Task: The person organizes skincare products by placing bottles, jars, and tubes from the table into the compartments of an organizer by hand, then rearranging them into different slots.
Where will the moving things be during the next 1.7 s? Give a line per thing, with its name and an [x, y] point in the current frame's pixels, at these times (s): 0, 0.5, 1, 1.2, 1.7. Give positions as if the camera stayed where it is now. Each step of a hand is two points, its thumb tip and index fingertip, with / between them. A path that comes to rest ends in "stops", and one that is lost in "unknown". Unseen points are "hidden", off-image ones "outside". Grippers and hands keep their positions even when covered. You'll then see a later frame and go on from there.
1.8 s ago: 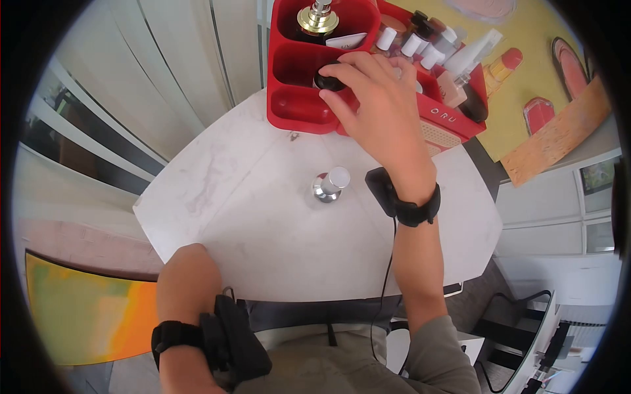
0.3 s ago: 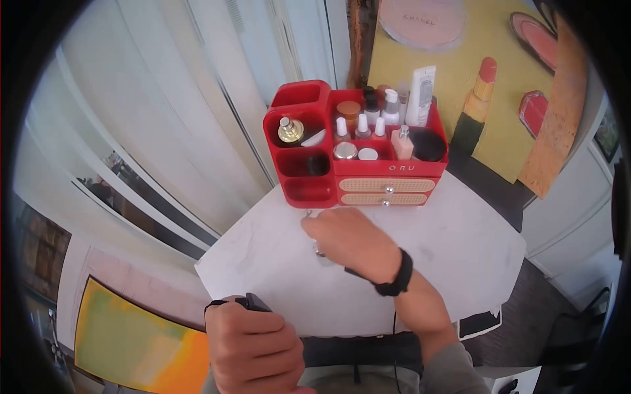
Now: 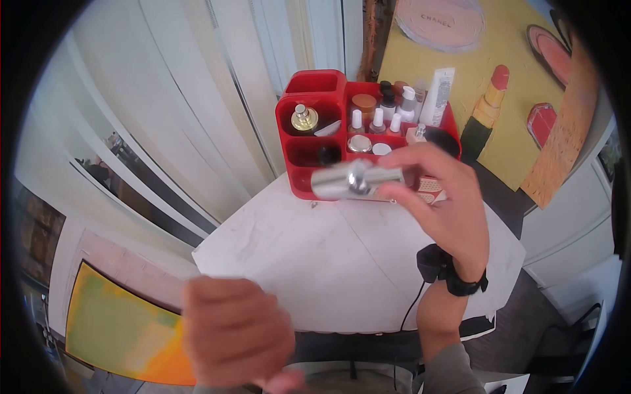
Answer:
silver bottle with cap: [357, 180] [316, 154] [303, 152] stops
left hand: [307, 370]/[280, 338] [283, 277]/[258, 283] [272, 319]/[244, 311] [263, 337]/[246, 315] [286, 325]/[258, 310]
right hand: [387, 190]/[389, 162] [323, 163]/[330, 147] [300, 157]/[307, 144] [302, 157]/[306, 147] [301, 181]/[305, 166]

